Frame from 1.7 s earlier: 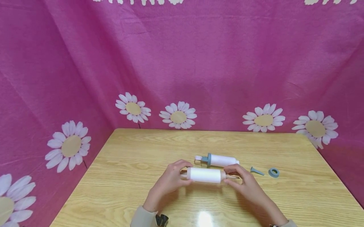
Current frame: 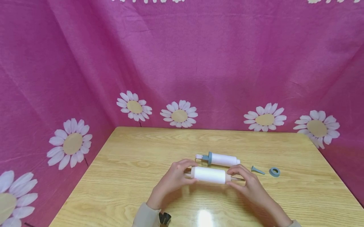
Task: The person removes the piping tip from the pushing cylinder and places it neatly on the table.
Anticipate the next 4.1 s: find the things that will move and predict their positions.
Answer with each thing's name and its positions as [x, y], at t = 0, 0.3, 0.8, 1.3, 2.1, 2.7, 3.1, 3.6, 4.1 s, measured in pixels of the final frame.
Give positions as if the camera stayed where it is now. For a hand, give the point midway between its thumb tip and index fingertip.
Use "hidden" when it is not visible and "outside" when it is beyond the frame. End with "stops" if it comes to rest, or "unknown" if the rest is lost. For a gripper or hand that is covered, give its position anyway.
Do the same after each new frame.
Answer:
right hand: [227, 175] [233, 167] [228, 175] [228, 175] [227, 175] [229, 170] [227, 174] [227, 176] [228, 177]

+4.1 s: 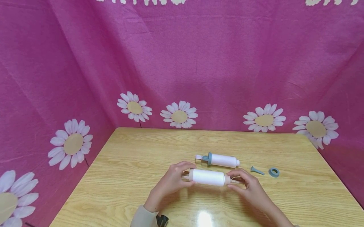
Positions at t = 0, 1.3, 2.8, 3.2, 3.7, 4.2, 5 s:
white piping cylinder with beige plunger: [208, 177] [206, 177] [220, 182] [217, 182] stops
beige screw ring: [228, 180] [228, 180] [238, 178] [235, 180] [233, 180] [229, 180] [222, 184]
beige piping tip: [236, 182] [235, 182] [246, 180] [243, 181] [241, 182] [237, 182] [229, 185]
left hand: [198, 173] [197, 173] [209, 177] [211, 178] [211, 176] [218, 175] [222, 182]
right hand: [228, 178] [227, 176] [237, 175] [235, 175] [233, 177] [229, 176] [223, 180]

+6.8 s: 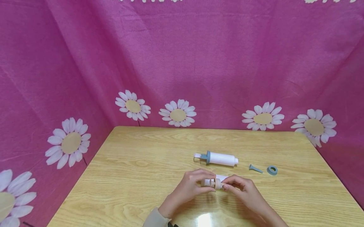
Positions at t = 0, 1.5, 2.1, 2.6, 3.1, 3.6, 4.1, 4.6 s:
beige screw ring: [218, 183] [219, 183] [228, 183] [242, 183] [253, 184] [264, 185] [275, 186] [278, 186]
beige piping tip: [213, 183] [212, 181] [216, 180] [227, 180] [234, 181] [242, 182] [250, 183] [252, 184]
left hand: [216, 181] [213, 179] [215, 178] [225, 178] [233, 178] [241, 179] [249, 180] [251, 181]
right hand: [223, 182] [220, 178] [229, 178] [242, 179] [252, 179] [264, 180] [274, 182] [276, 182]

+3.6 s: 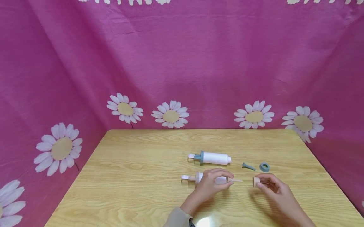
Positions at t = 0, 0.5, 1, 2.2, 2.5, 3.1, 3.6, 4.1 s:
beige screw ring: [256, 182] [266, 183] [269, 183] [269, 186] stops
beige piping tip: [234, 180] [242, 181] [244, 182] [246, 183] [249, 182] [250, 186] [253, 188] [253, 189]
left hand: [233, 177] [241, 178] [243, 178] [246, 179] [248, 179] [251, 182] [247, 183] [246, 185]
right hand: [255, 177] [266, 179] [268, 178] [265, 183] stops

